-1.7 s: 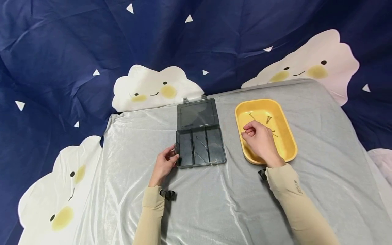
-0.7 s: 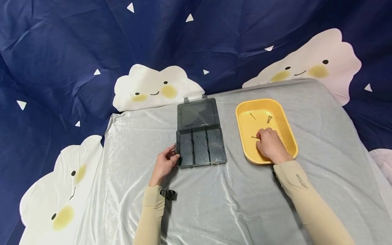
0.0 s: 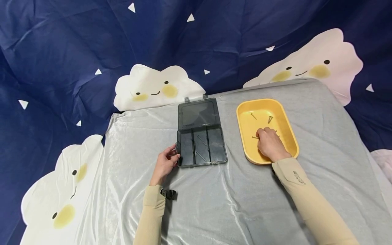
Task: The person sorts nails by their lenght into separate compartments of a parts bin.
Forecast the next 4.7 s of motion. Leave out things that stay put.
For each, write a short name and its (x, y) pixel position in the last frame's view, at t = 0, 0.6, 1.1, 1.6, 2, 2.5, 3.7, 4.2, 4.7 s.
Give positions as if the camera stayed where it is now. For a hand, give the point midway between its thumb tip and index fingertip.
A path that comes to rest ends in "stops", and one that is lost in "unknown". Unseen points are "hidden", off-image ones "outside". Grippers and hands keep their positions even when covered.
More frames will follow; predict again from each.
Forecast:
long metal nail: (255, 137) (255, 142) (255, 145) (255, 144) (255, 142) (255, 140) (254, 132) (249, 131) (236, 132)
right hand: (264, 137) (265, 146) (264, 148) (264, 147) (264, 146) (264, 144) (261, 134) (256, 134) (241, 134)

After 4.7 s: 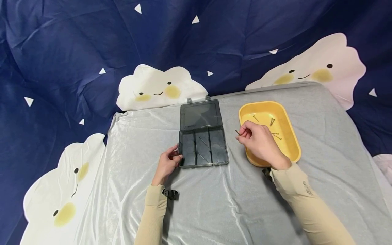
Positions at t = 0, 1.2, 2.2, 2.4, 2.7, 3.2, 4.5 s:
long metal nail: (238, 133) (209, 145) (203, 146) (202, 148) (203, 148) hidden hidden
right hand: (244, 136) (216, 146) (210, 147) (209, 148) (209, 149) (214, 144) (270, 136)

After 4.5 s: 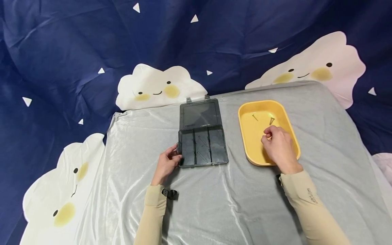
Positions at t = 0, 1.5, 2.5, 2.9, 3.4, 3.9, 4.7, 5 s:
long metal nail: hidden hidden (270, 147) (269, 147) (268, 147) (268, 145) (266, 142) (266, 140)
right hand: (270, 135) (283, 151) (278, 155) (278, 154) (277, 152) (275, 150) (275, 145) (275, 144)

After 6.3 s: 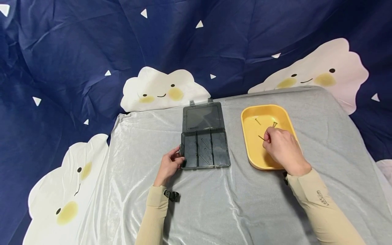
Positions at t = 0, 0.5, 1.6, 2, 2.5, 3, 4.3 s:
long metal nail: (262, 138) (256, 134) (234, 137) (228, 137) (213, 143) (205, 149) hidden
right hand: (271, 142) (264, 138) (239, 141) (233, 142) (220, 145) (212, 151) (219, 140)

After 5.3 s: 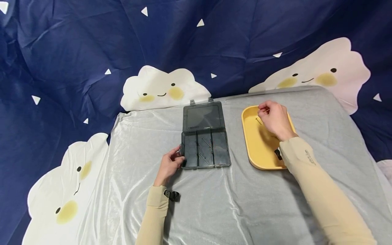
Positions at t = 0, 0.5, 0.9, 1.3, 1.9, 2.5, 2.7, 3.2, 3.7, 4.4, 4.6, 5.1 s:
short metal nail: (258, 121) (258, 121) hidden hidden hidden hidden hidden hidden (258, 123) (256, 118) (253, 117) (241, 118)
right hand: (264, 110) (262, 120) (261, 121) (261, 123) (260, 131) (261, 131) (261, 132) (261, 131) (263, 125) (262, 117) (258, 116) (247, 117)

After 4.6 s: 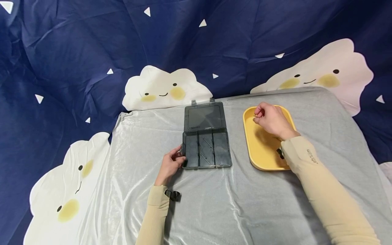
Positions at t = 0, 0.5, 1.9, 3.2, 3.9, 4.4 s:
short metal nail: (254, 118) (242, 118) (220, 130) hidden hidden hidden
right hand: (260, 117) (249, 118) (227, 130) (227, 127) (243, 119) (261, 111)

